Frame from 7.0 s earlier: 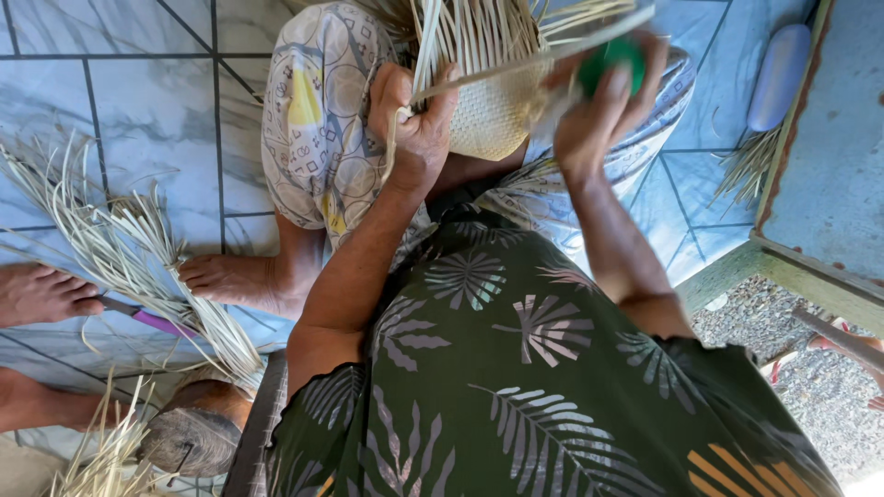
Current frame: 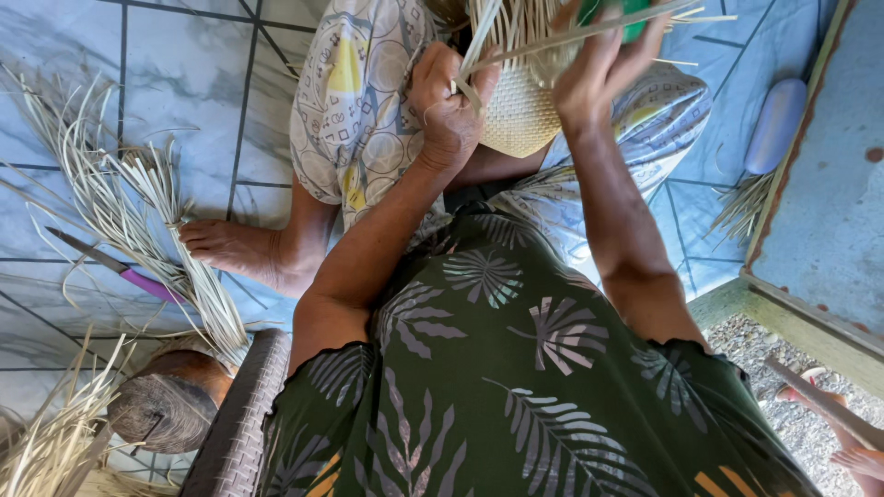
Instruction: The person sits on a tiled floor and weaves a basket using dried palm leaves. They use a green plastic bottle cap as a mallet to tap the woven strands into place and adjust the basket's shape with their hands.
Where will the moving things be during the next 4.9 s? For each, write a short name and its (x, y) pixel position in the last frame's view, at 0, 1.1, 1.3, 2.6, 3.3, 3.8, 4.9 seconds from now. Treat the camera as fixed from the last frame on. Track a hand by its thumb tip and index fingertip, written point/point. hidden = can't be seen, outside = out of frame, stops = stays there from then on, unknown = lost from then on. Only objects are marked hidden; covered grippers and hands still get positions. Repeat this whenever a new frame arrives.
clear bottle with green cap: hidden (566, 52) (551, 55) (591, 52) (574, 43) hidden (592, 37)
left hand: (494, 50)/(459, 84) (465, 98)/(438, 76) (305, 126)/(302, 112) (406, 136)/(365, 94) (516, 61)/(462, 71) (505, 53)/(460, 83) (508, 54)/(458, 84)

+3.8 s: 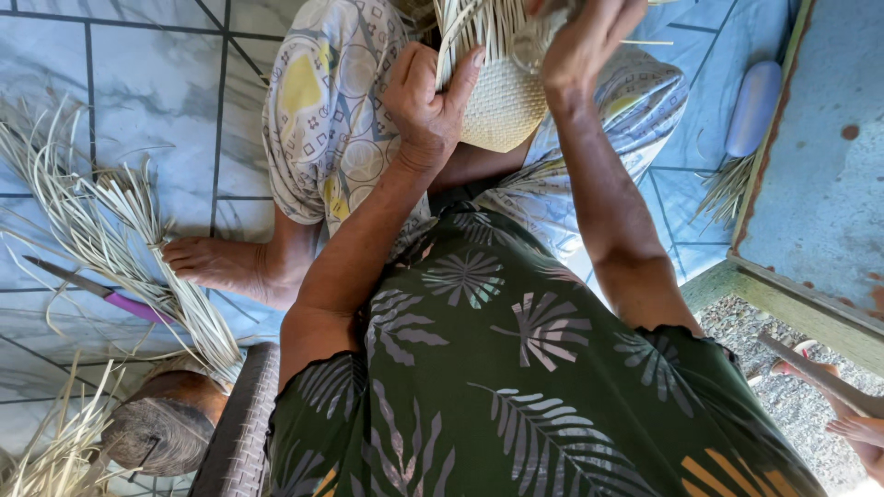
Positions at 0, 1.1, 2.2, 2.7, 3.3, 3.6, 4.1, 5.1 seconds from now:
partly woven palm leaf basket: (495, 75) (499, 72) (503, 68) (502, 73) (511, 62) (506, 64) (506, 66) (500, 73)
clear bottle with green cap: hidden (563, 31) (593, 47) (584, 45) (591, 93) (576, 35) (586, 40) (569, 32)
left hand: (476, 52)/(432, 85) (479, 52)/(431, 86) (479, 46)/(439, 76) (478, 49)/(435, 79) (479, 47)/(442, 72) (479, 49)/(445, 72) (479, 46)/(438, 77) (479, 44)/(437, 79)

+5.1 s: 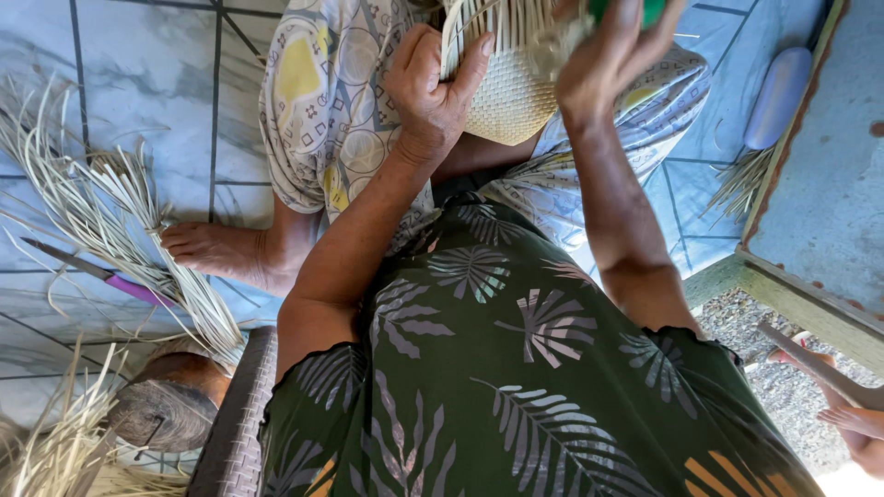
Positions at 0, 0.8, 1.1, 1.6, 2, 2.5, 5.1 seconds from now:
partly woven palm leaf basket: (506, 72) (483, 74) (459, 77) (495, 65) (502, 59) (500, 68) (484, 64)
clear bottle with green cap: (580, 30) (527, 118) (510, 121) (597, 50) (547, 155) (573, 125) hidden
left hand: (484, 40)/(439, 75) (465, 37)/(438, 64) (452, 37)/(426, 60) (474, 91)/(439, 47) (469, 113)/(464, 21) (488, 90)/(460, 47) (454, 154)/(458, 43)
right hand: outside (549, 114)/(562, 61) (532, 127)/(538, 87) outside/(617, 5) (552, 118)/(561, 112) (574, 79)/(553, 83) unknown

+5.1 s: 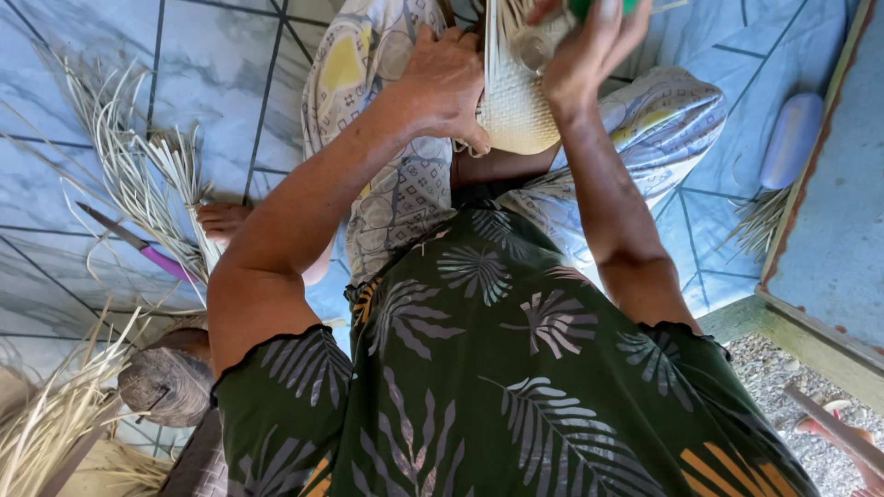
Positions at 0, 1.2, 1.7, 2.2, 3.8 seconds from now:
clear bottle with green cap: hidden (588, 84) (578, 40) (548, 15) (565, 15)
left hand: (484, 163)/(497, 64) (483, 163)/(497, 56) (486, 163)/(476, 70) (487, 165)/(493, 67) (484, 163)/(488, 59)

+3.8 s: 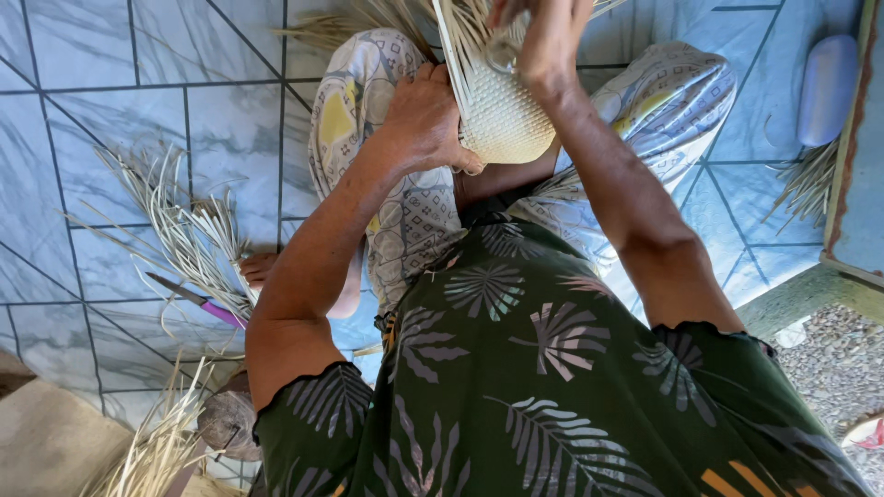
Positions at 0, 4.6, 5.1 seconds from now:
clear bottle with green cap: (508, 39) (587, 62) (563, 37)
right hand: outside (611, 35)/(594, 22) (586, 10)/(568, 0)

